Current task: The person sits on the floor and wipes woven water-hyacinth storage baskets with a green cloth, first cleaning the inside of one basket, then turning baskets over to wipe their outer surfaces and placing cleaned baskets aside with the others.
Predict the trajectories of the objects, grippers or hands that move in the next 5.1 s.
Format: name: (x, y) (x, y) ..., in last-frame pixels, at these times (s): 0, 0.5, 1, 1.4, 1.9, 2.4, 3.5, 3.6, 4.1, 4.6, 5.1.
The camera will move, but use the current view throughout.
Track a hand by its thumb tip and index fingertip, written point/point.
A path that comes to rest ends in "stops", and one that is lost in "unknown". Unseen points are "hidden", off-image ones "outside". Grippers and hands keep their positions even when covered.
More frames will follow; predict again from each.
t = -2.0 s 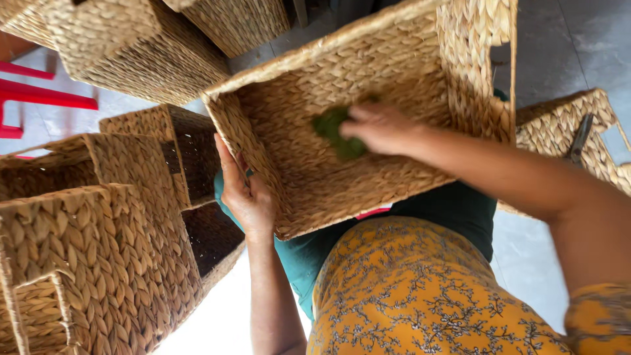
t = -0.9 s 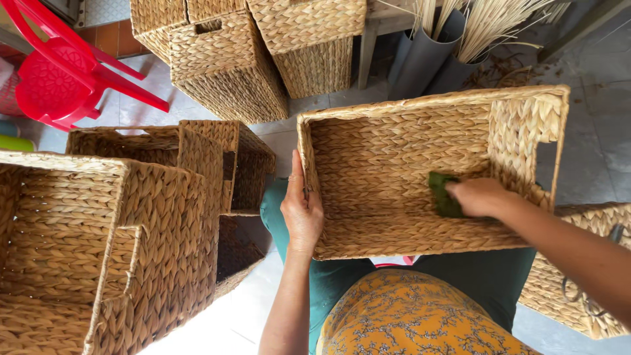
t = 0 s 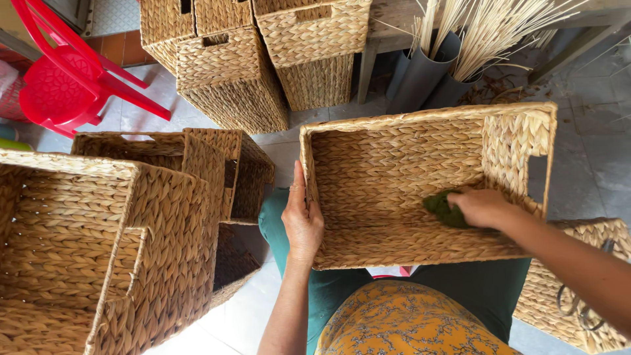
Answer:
woven rectangular storage basket: (422, 185) (422, 187) (416, 188) (419, 185) (411, 184) (419, 186) (415, 188) (419, 187) (379, 138) (389, 137) (404, 155)
green cloth: (446, 208) (329, 232) (439, 213) (328, 194) (441, 147) (342, 161) (437, 195) (451, 196) (409, 195) (386, 207) (373, 228)
left hand: (306, 202)/(294, 161) (306, 205)/(293, 165) (305, 210)/(294, 166) (309, 205)/(297, 168) (306, 209)/(294, 169) (306, 211)/(294, 170) (306, 201)/(295, 180) (306, 195)/(296, 172) (360, 159)/(429, 116) (344, 137)/(357, 90) (334, 214)/(299, 179)
right hand: (468, 211)/(447, 207) (335, 238)/(321, 221) (458, 217)/(439, 209) (339, 200)/(326, 187) (451, 168)/(452, 149) (345, 196)/(325, 181) (449, 216)/(432, 207) (461, 219)/(445, 207) (427, 210)/(417, 189) (393, 215)/(393, 195) (353, 238)/(348, 218)

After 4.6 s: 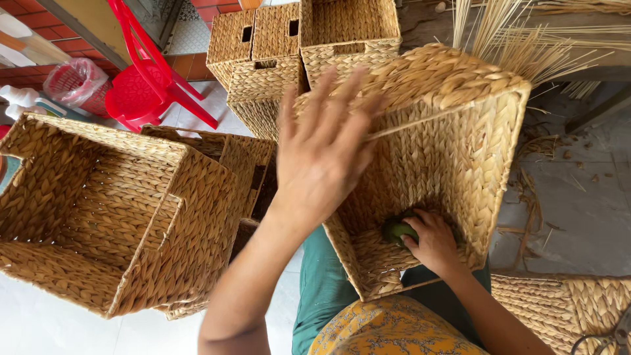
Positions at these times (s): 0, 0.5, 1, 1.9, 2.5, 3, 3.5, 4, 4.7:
woven rectangular storage basket: (409, 163) (410, 168) (408, 167) (399, 171) (392, 169) (389, 170) (390, 169) (400, 165) (431, 196)
green cloth: (399, 230) (383, 247) (415, 218) (389, 244) (414, 222) (394, 227) (380, 237) (405, 221) (375, 255)
left hand: (353, 141)/(363, 101) (342, 215)/(315, 176) (339, 221)/(317, 176) (337, 213)/(319, 170) (334, 212)/(315, 170) (330, 211)/(308, 170) (332, 209)/(313, 167) (336, 197)/(323, 149) (397, 194)/(441, 157)
right hand: (405, 238)/(407, 219) (363, 254)/(360, 234) (421, 233)/(422, 212) (379, 250)/(377, 235) (415, 235)/(410, 218) (402, 242)/(399, 225) (360, 260)/(360, 248) (409, 233)/(407, 217) (377, 262)/(378, 245)

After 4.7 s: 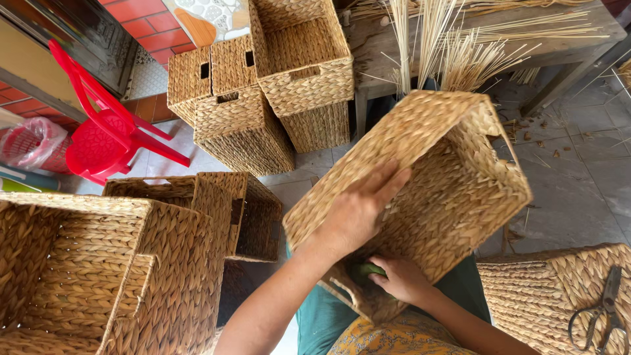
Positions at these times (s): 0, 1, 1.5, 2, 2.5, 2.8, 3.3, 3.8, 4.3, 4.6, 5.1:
woven rectangular storage basket: (409, 202) (430, 218) (423, 215) (423, 216) (426, 214) (424, 214) (427, 214) (397, 225) (394, 224) (394, 224) (388, 222)
green cloth: (368, 270) (343, 242) (402, 236) (341, 252) (446, 234) (349, 253) (448, 230) (320, 265) (426, 231) (369, 248) (395, 241)
left hand: (374, 208)/(408, 165) (291, 235)/(265, 192) (287, 218)/(290, 187) (290, 205)/(294, 183) (293, 205)/(301, 186) (288, 207)/(297, 186) (294, 204)/(302, 185) (261, 216)/(266, 192) (266, 217)/(272, 190) (264, 211)/(267, 186) (264, 217)/(268, 188)
right hand: (371, 277)/(368, 259) (346, 254)/(345, 238) (413, 247)/(406, 233) (338, 276)/(332, 261) (443, 248)/(442, 234) (348, 271)/(344, 258) (450, 243)/(455, 233) (322, 291)/(310, 273) (436, 244)/(434, 235) (369, 267)/(365, 261) (412, 257)/(410, 248)

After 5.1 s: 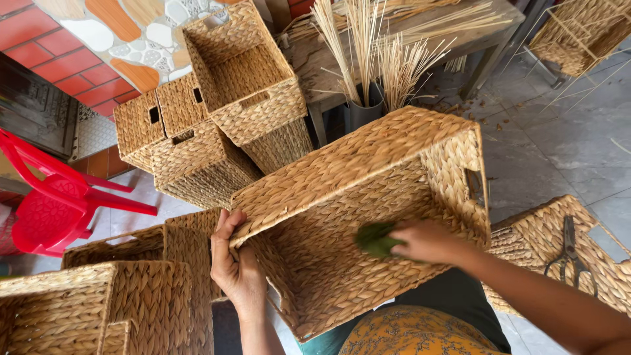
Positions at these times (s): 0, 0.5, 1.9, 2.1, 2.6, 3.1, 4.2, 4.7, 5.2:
woven rectangular storage basket: (365, 222) (365, 224) (369, 214) (374, 212) (372, 205) (368, 209) (377, 207) (376, 205) (372, 206)
green cloth: (379, 240) (334, 264) (389, 234) (409, 228) (326, 294) (396, 237) (320, 267) (404, 220) (333, 261)
left hand: (242, 247)/(239, 217) (239, 247)/(236, 215) (247, 246)/(246, 216) (252, 239)/(248, 213) (245, 236)/(241, 205) (246, 243)/(242, 210) (248, 243)/(245, 208) (254, 242)/(251, 207) (246, 241)/(243, 208)
right hand: (398, 251)/(394, 243) (336, 289)/(328, 279) (410, 247)/(408, 242) (415, 247)/(414, 237) (352, 323)/(332, 309) (400, 257)/(394, 249) (326, 290)/(316, 274) (422, 229)/(410, 217) (334, 286)/(327, 276)

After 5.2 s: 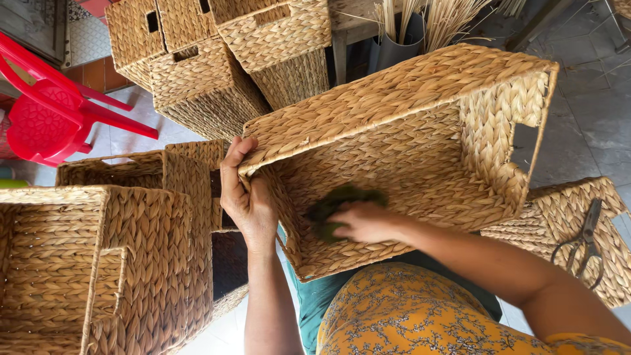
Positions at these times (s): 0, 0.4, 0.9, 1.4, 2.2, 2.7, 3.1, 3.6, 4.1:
woven rectangular storage basket: (396, 160) (402, 156) (403, 161) (400, 150) (387, 147) (317, 131) outside outside outside
green cloth: (337, 209) (373, 205) (327, 247) (426, 212) (523, 168) (474, 136) (391, 142) (378, 153) (378, 155)
left hand: (252, 180)/(251, 143) (259, 184)/(254, 148) (253, 180)/(246, 138) (259, 181)/(235, 140) (282, 212)/(264, 187) (235, 221)/(207, 190) (62, 141)/(1, 114) outside outside
right hand: (336, 234)/(329, 223) (398, 223)/(394, 209) (333, 293)/(317, 274) (453, 246)/(441, 221) (513, 175)/(519, 162) (478, 136)/(476, 121) (402, 131)/(397, 129) (384, 143)/(380, 143) (380, 148)/(377, 147)

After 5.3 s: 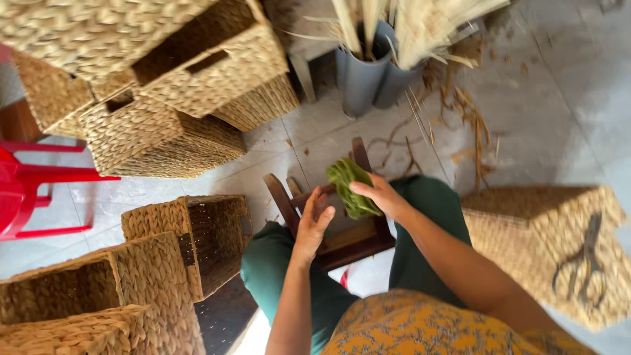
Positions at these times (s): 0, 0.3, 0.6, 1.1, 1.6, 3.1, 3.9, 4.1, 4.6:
green cloth: (351, 187) (332, 209) (348, 223) (367, 229) (379, 229) (380, 237) stops
woven rectangular storage basket: (79, 333) (79, 333) (79, 333) (79, 333) (79, 333) outside outside outside (76, 126)
left hand: (331, 206)/(318, 185) (346, 220)/(331, 199) (348, 220)/(340, 207) (355, 248)/(350, 232) outside outside (61, 289)/(83, 239) (64, 235)/(76, 192) (136, 185)/(145, 181)
right hand: (354, 186)/(345, 179) (335, 216)/(330, 200) (356, 236)/(352, 204) (377, 241)/(378, 211) (388, 245)/(386, 221) outside outside outside (114, 170)/(121, 156)

